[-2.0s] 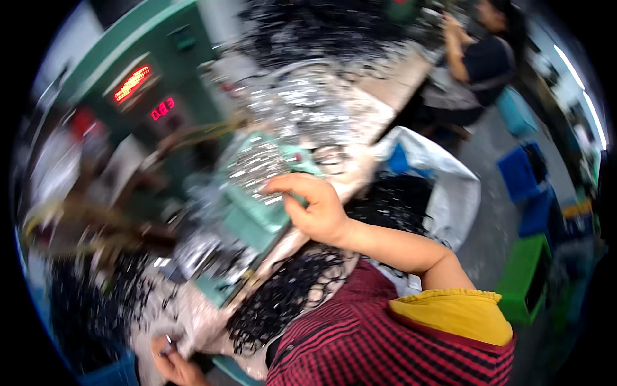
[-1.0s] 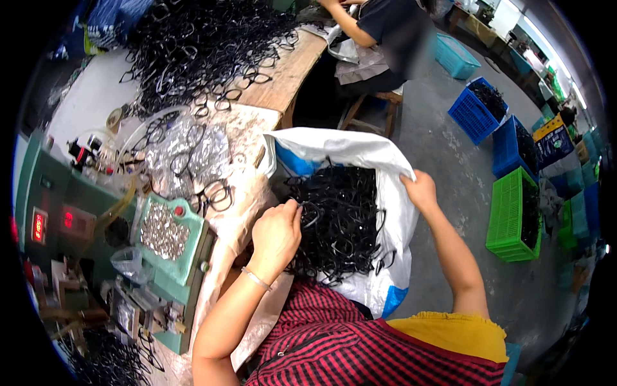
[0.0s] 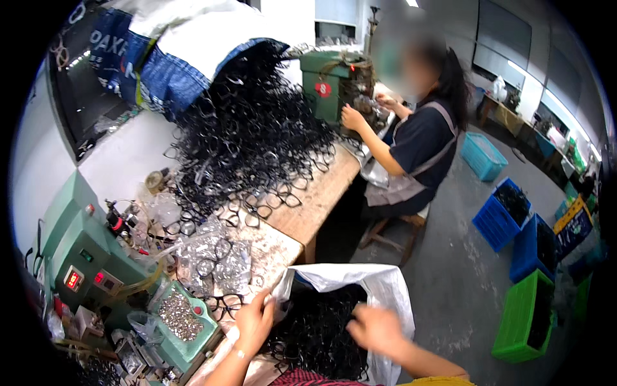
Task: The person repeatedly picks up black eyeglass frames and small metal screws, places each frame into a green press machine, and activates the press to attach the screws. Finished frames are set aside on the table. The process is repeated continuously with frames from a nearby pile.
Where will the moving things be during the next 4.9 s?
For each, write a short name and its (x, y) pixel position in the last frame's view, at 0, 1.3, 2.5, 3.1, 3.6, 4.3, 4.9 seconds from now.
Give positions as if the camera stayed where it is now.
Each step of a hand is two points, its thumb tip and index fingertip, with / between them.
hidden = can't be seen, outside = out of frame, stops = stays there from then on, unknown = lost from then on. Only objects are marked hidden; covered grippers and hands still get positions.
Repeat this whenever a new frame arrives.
white woven sack: (347, 317) (337, 350) (356, 325) (327, 321) stops
black eyeglass frame: hidden hidden outside (149, 368) (164, 381) stops
left hand: (272, 300)/(268, 294) (247, 367)/(253, 364) outside outside/(154, 384) outside/(156, 385) (127, 377)/(124, 374) (119, 372)/(112, 369)
right hand: (355, 328)/(362, 320) (395, 322)/(408, 323) outside (196, 316)/(196, 310) (185, 291)/(188, 288) (180, 317)/(177, 312) (178, 346)/(174, 343)

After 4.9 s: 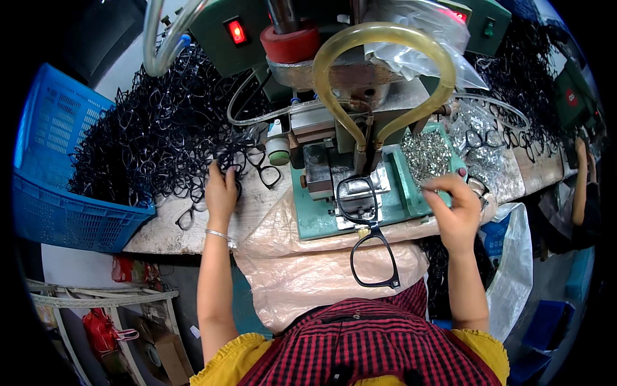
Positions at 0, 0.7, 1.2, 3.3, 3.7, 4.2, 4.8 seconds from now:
black eyeglass frame: (229, 174) (221, 148) (366, 221) (315, 259) stops
black eyeglass frame: hidden hidden hidden (324, 246) (367, 230) stops
left hand: (230, 169)/(218, 161) (248, 171)/(247, 158) (357, 240)/(368, 233) (343, 228)/(343, 225) (359, 242)/(368, 233) (215, 203)/(214, 199) (231, 171)/(230, 172)
right hand: (428, 195)/(429, 190) (370, 181)/(388, 138) (429, 159)/(430, 148) (397, 187)/(397, 154) (408, 147)/(409, 144) (436, 152)/(434, 144) (445, 203)/(447, 195)

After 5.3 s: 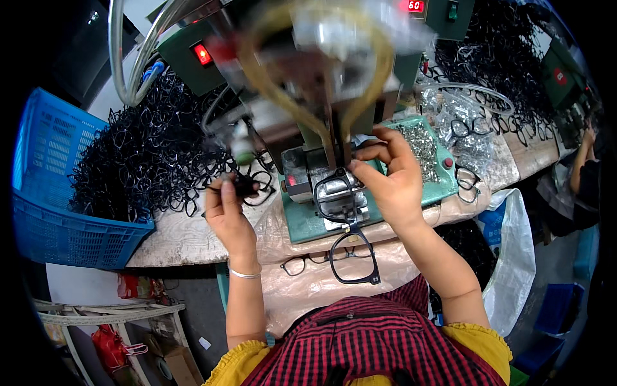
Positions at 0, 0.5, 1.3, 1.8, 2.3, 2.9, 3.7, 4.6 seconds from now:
black eyeglass frame: (245, 189) (348, 225) (351, 227) (351, 227) (351, 227) hidden hidden hidden
black eyeglass frame: hidden hidden hidden hidden (222, 196) (345, 227) (352, 227) (352, 227)
left hand: (224, 188)/(229, 182) (340, 244)/(347, 236) (211, 208)/(204, 197) (197, 183)/(196, 185) (209, 191)/(211, 192) (344, 240)/(343, 238) (178, 219)/(175, 211) (232, 180)/(224, 174)
right hand: (353, 166)/(363, 133) (409, 162)/(411, 151) (423, 149)/(422, 142) (441, 181)/(440, 173) (356, 163)/(369, 132) (408, 163)/(409, 150) (412, 146)/(412, 139) (365, 164)/(369, 139)

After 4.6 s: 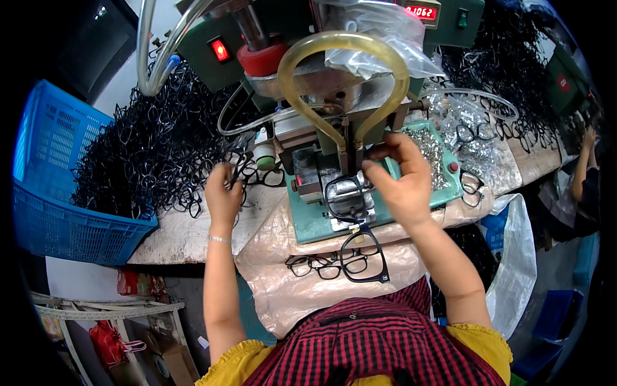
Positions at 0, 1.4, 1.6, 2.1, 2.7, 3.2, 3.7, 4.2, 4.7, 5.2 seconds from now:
black eyeglass frame: (236, 174) (355, 226) (355, 226) (355, 226) (355, 226) hidden hidden hidden hidden hidden
black eyeglass frame: hidden hidden hidden hidden (245, 189) (158, 223) (232, 180) (247, 200) (226, 167) (352, 221)
left hand: (238, 179)/(231, 173) (204, 232)/(203, 220) (210, 182)/(210, 175) (218, 190)/(217, 190) (240, 198)/(238, 193) (179, 216)/(184, 201) (245, 210)/(249, 192) (246, 210)/(245, 202) (237, 176)/(235, 162) (352, 240)/(356, 232)
right hand: (374, 165)/(378, 142) (425, 147)/(425, 142) (421, 126)/(420, 121) (436, 184)/(436, 175) (356, 168)/(367, 135) (393, 158)/(396, 141) (419, 160)/(423, 155) (420, 176)/(420, 170) (351, 171)/(364, 141) (412, 161)/(413, 145)

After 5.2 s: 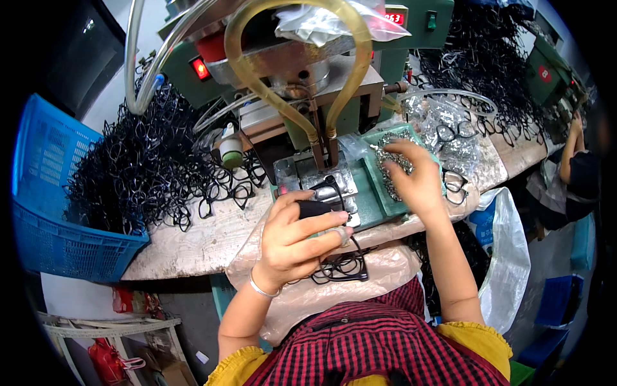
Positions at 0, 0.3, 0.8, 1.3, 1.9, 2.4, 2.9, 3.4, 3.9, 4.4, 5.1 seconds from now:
black eyeglass frame: (337, 227) (344, 231) (356, 212) (356, 212) (356, 212) (356, 212) hidden hidden hidden hidden hidden
small bunch of black eyeglass frames: (335, 269) (335, 269) (327, 267) (358, 260) (372, 258) (364, 260) (364, 260) (383, 256) (397, 257) stops
left hand: (335, 243)/(338, 235) (337, 238)/(343, 229) (291, 285)/(282, 274) (337, 292)/(337, 278) (361, 297)/(370, 283) (230, 155)/(233, 142) (262, 246)/(262, 236) (312, 291)/(311, 276) (282, 269)/(279, 254) (275, 261)/(272, 248) (234, 184)/(229, 186)
right hand: (392, 163)/(392, 148) (414, 169)/(417, 160) (404, 154)/(404, 150) (415, 161)/(413, 154) (350, 166)/(355, 138) (332, 173)/(342, 137) (372, 226)/(369, 197) (375, 257)/(370, 245) (349, 263)/(354, 245) (354, 258)/(351, 245) (410, 178)/(410, 188)

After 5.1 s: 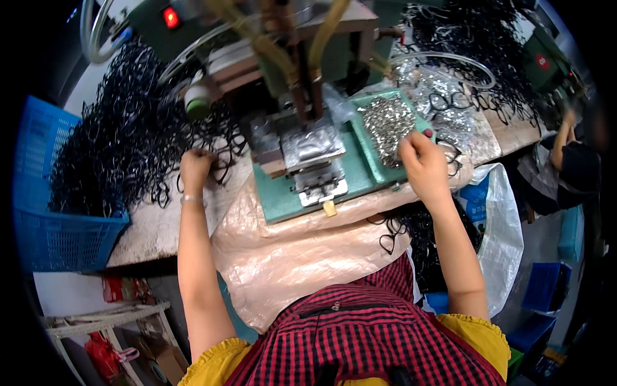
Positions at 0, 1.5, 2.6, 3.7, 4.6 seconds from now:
black eyeglass frame: (218, 162) (325, 196) stops
black eyeglass frame: hidden hidden (218, 183) (328, 199) (353, 187)
left hand: (214, 155)/(208, 157) (193, 157)/(186, 166) (192, 180)/(198, 171) (317, 214)/(330, 205) (167, 178)/(156, 182)
right hand: (402, 143)/(402, 155) (385, 166)/(409, 131) (329, 133)/(345, 97) (388, 135)/(393, 132) (392, 123)/(392, 116)

